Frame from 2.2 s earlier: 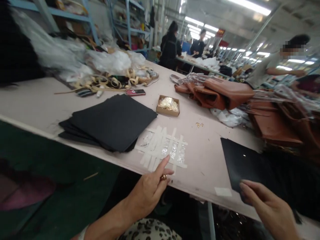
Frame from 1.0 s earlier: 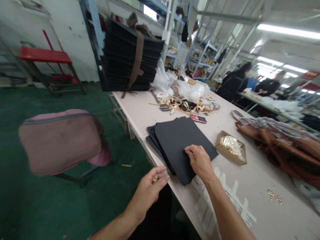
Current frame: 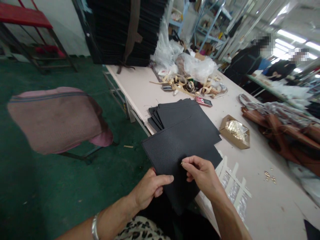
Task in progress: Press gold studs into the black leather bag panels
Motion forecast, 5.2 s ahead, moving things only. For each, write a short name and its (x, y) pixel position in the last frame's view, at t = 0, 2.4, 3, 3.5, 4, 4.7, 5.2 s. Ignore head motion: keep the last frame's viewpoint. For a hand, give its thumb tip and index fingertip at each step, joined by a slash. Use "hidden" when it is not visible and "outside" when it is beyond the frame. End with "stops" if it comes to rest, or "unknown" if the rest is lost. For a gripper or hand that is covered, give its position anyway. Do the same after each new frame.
black leather panel: (181, 163) (272, 210) (255, 207) (248, 199) (245, 196) (261, 220) outside
gold stud: hidden hidden (267, 180) (248, 215) (244, 211) (265, 229) (290, 229)
left hand: (174, 176)/(171, 176) (237, 234)/(238, 213) outside/(241, 217) outside/(237, 221) outside/(236, 224) (238, 237)/outside unknown
right hand: (182, 162)/(182, 164) (270, 178)/(264, 175) (266, 183)/(260, 181) (243, 213)/(237, 213) (238, 209)/(238, 211) (251, 186)/(256, 173) outside

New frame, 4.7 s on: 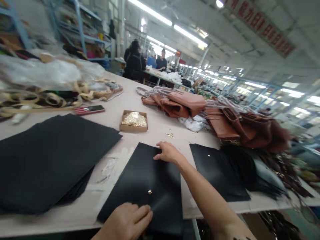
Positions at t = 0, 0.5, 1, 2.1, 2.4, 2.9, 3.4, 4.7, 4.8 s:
black leather panel: (149, 187) (166, 172) (216, 171) (220, 171) stops
black leather panel: (53, 157) (53, 157) (53, 157) (53, 157) (53, 157) (50, 165) (51, 230) (153, 183) (154, 182)
gold stud: (150, 192) (159, 170) (211, 157) stops
right hand: (155, 159)/(157, 145) (194, 155)/(192, 155) (231, 187)/(235, 195) (107, 232)/(99, 234) (79, 226)/(75, 229) (66, 160)/(65, 165) (58, 219)/(65, 217) (171, 164)/(168, 160) (178, 162)/(173, 159)

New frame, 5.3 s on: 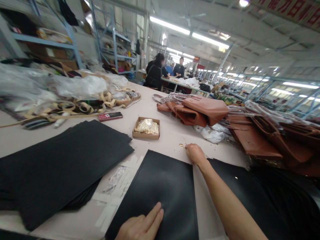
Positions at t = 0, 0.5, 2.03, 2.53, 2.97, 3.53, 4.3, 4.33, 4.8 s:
black leather panel: (161, 197) (166, 203) (162, 194) (173, 199) (248, 207) (244, 205) stops
black leather panel: (62, 167) (62, 167) (62, 167) (62, 167) (62, 167) (62, 167) (62, 167) (62, 167) (65, 208)
gold stud: hidden (183, 150) (164, 207) (172, 208) (208, 217) (262, 231) stops
left hand: (156, 239)/(164, 214) outside/(163, 216) (149, 239)/(162, 230) unknown
right hand: (188, 148)/(186, 150) (185, 153)/(184, 152) (173, 186)/(178, 181) (207, 192)/(203, 175) (284, 195)/(280, 183) outside (94, 191)/(96, 187) (90, 187)/(92, 183) (71, 215)/(68, 223)

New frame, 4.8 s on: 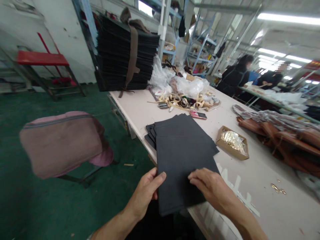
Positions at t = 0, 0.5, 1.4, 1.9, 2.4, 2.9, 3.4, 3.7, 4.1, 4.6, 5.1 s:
black leather panel: (186, 170) (191, 195) (257, 223) (234, 219) (233, 219) (241, 225) (243, 221) (243, 217) (242, 217) (234, 211) outside
gold stud: hidden hidden hidden hidden hidden (279, 192) outside (252, 239) (249, 237) (251, 233) outside
left hand: (167, 173)/(169, 175) (174, 190)/(173, 196) outside/(242, 211) outside outside outside outside outside outside outside outside
right hand: (192, 179)/(188, 182) (184, 186)/(184, 188) unknown

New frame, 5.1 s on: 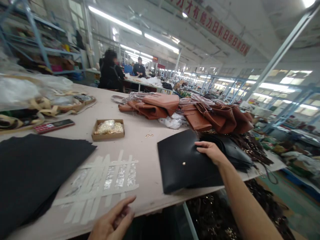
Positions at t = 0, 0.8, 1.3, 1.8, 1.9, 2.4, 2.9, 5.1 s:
black leather panel: (189, 161) (198, 159) stops
black leather panel: (35, 173) (35, 173) (35, 173) (35, 173) (35, 173) (35, 173) (35, 173) (127, 179)
handful of gold studs: hidden hidden (82, 238) (85, 232) (86, 231) (84, 232) hidden hidden
gold stud: (183, 163) (202, 166) stops
left hand: (130, 210)/(134, 198) (103, 233)/(100, 192) (87, 238)/(88, 198) (87, 235)/(93, 218) (87, 235)/(92, 219) outside/(86, 228) outside (117, 213)/(130, 184)
right hand: (198, 149)/(195, 144) (110, 227)/(94, 228) (88, 232)/(89, 226) (92, 229)/(91, 222) (93, 228)/(92, 221) (87, 233)/(95, 225) (27, 223)/(39, 207) (150, 156)/(146, 156)

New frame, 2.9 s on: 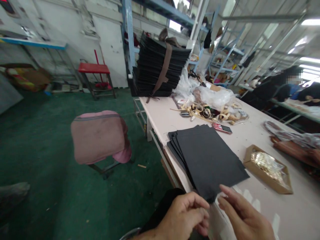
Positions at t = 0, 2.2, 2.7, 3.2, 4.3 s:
black leather panel: (211, 160) outside hidden hidden outside
left hand: (205, 215)/(208, 210) outside unknown
right hand: (220, 202)/(219, 191) outside outside outside outside

